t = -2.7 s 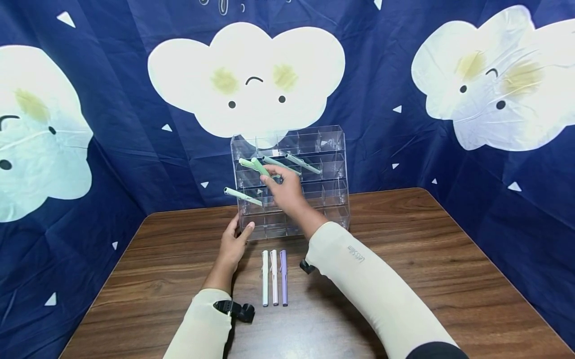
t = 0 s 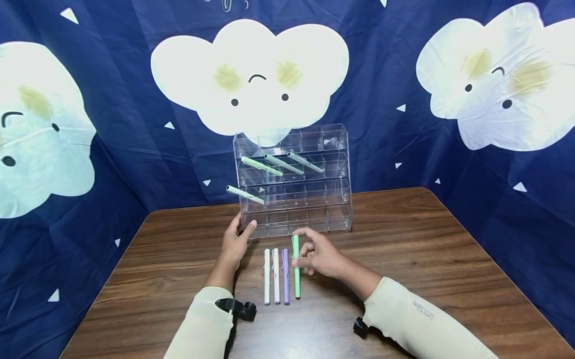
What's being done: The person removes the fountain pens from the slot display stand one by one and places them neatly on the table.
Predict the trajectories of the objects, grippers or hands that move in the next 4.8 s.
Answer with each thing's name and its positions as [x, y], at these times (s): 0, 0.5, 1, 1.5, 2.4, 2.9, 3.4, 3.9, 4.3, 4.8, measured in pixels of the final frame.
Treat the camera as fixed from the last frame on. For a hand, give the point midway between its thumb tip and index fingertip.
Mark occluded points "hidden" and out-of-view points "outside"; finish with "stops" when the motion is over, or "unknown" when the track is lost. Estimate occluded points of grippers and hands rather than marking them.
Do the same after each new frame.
bright green fountain pen: [296, 267] [296, 274] [296, 276] [298, 276] [298, 277] [295, 285] stops
right hand: [285, 250] [284, 257] [284, 260] [284, 260] [284, 258] [282, 250] [273, 234] [261, 213] [251, 199] [241, 193]

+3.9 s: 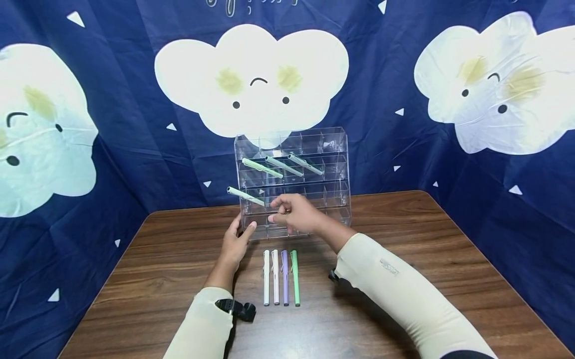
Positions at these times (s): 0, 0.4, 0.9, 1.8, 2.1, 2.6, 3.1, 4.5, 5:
cream white fountain pen: [246, 196] [246, 196] [246, 196] [246, 196] [245, 197] [248, 192] [242, 187] [276, 208] [297, 217]
right hand: [262, 214] [252, 200] [242, 194] [234, 196] [233, 197] [234, 191] [228, 187] [265, 215] [286, 221]

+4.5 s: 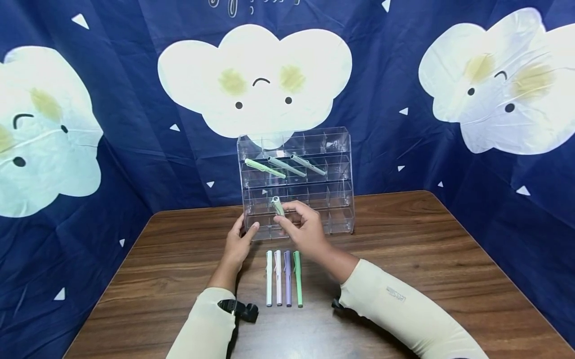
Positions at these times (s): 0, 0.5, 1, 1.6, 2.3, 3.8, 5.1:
cream white fountain pen: [279, 208] [299, 217] [310, 238] [311, 257] [306, 268] [307, 279] [307, 279]
right hand: [268, 216] [289, 222] [298, 230] [299, 240] [294, 252] [295, 262] [300, 249]

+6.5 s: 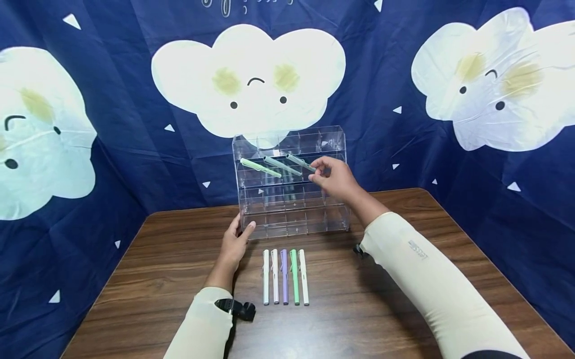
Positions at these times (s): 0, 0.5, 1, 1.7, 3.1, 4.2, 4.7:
light blue fountain pen: [304, 164] [304, 164] [304, 164] [303, 163] [299, 143] [309, 197] [311, 220]
right hand: [302, 172] [301, 161] [296, 160] [289, 163] [291, 143] [292, 176] [296, 203]

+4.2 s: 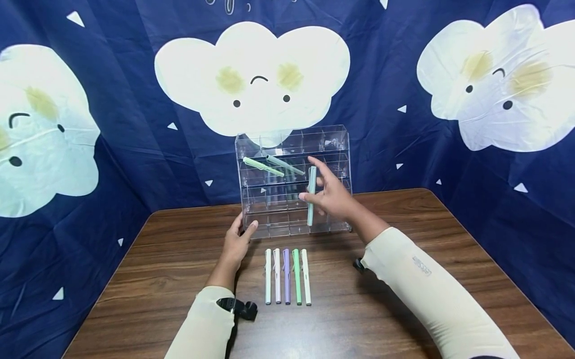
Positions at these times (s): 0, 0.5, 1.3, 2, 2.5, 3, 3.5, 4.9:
light blue fountain pen: [312, 196] [314, 220] [318, 245] [320, 265] [317, 267] [316, 272] stops
right hand: [296, 175] [299, 202] [304, 230] [306, 248] [303, 253] [303, 258] stops

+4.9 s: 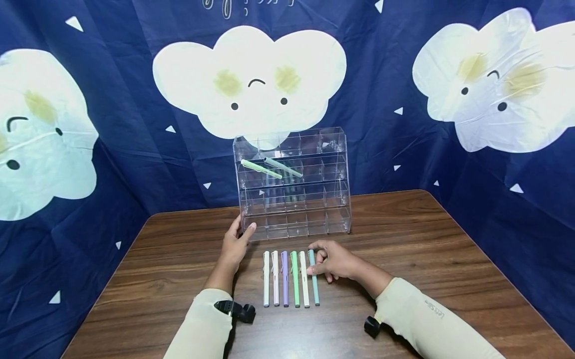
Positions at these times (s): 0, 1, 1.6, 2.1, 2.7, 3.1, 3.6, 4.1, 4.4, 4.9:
right hand: [300, 260] [302, 251] [304, 237] [304, 208] [293, 170] [286, 163] [277, 163] [273, 165] [270, 167] [269, 169]

